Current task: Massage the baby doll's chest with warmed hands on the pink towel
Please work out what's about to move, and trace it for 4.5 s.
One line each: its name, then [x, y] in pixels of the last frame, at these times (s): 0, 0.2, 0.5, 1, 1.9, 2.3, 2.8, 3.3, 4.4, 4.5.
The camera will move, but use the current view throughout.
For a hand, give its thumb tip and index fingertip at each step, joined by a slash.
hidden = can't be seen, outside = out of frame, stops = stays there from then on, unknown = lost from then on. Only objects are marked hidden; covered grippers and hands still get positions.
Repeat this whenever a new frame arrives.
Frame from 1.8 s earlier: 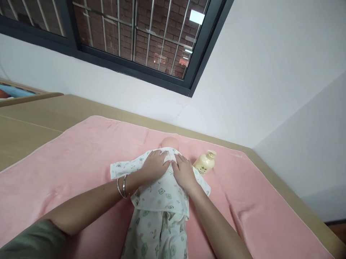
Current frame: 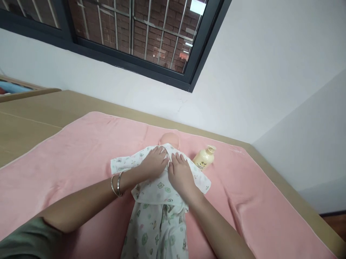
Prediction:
left hand: [167, 160]/[168, 160] [167, 159]/[168, 152] [168, 163]/[170, 154] [166, 158]/[167, 149] [164, 160]/[165, 150] [174, 176]/[176, 160] [195, 140]/[203, 142] [192, 145]/[200, 149] [180, 171]/[186, 161] [181, 181]/[190, 169]
right hand: [171, 162]/[172, 153] [172, 159]/[171, 152] [176, 158]/[176, 151] [175, 155]/[175, 147] [173, 157]/[170, 148] [191, 150]/[187, 142] [214, 148]/[212, 140] [210, 145]/[206, 142] [141, 232]/[147, 186] [155, 223]/[162, 177]

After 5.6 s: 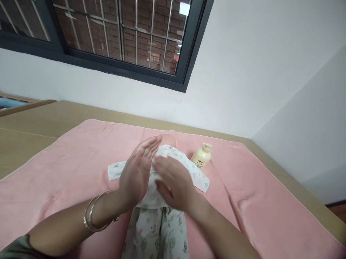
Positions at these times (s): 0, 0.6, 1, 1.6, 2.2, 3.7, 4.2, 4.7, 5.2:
left hand: [140, 145]/[156, 138] [158, 150]/[161, 147] [154, 150]/[160, 147] [158, 153]/[161, 148] [159, 157]/[162, 149] [163, 159]/[163, 152] stops
right hand: [154, 184]/[149, 165] [165, 158]/[163, 150] [161, 164]/[157, 153] [166, 158]/[165, 150] [170, 155]/[173, 148] [168, 159]/[169, 150] [167, 162]/[167, 153] [168, 161]/[169, 152] [168, 157]/[168, 147]

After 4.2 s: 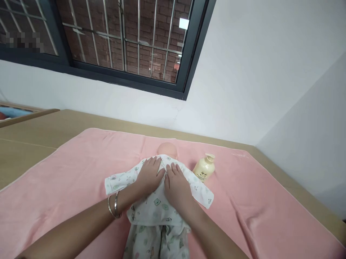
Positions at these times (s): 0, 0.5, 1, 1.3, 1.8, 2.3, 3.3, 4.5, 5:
left hand: [161, 168]/[161, 160] [162, 169]/[163, 161] [162, 168]/[162, 159] [163, 170]/[163, 161] [162, 172]/[164, 164] [162, 167]/[162, 163] [162, 171]/[163, 162] [164, 177]/[165, 166] [160, 166]/[161, 160]
right hand: [167, 174]/[167, 164] [168, 173]/[170, 163] [168, 168]/[169, 158] [168, 169]/[169, 158] [166, 174]/[166, 165] [166, 178]/[168, 166] [169, 170]/[169, 161] [170, 167]/[173, 157] [165, 173]/[164, 163]

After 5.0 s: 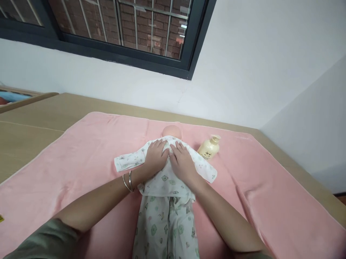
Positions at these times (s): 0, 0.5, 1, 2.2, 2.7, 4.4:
left hand: [166, 147]/[167, 142] [162, 146]/[166, 142] [162, 146]/[166, 143] [199, 123]/[205, 127] [187, 136]/[195, 139] unknown
right hand: [171, 153]/[170, 144] [172, 152]/[167, 146] [172, 151]/[168, 143] [212, 136]/[208, 128] [204, 132]/[206, 136] [162, 193]/[170, 152]

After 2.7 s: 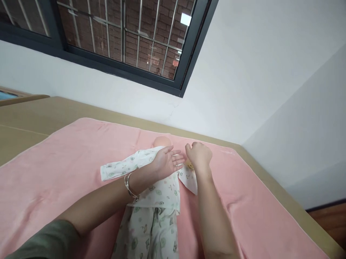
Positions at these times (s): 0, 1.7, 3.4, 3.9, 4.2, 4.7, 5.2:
right hand: [191, 144]/[192, 148] [146, 197]/[157, 158] [135, 215]/[132, 177] [118, 217]/[135, 175] [123, 232]/[121, 190] [156, 168]/[153, 157] [160, 160]/[162, 151]

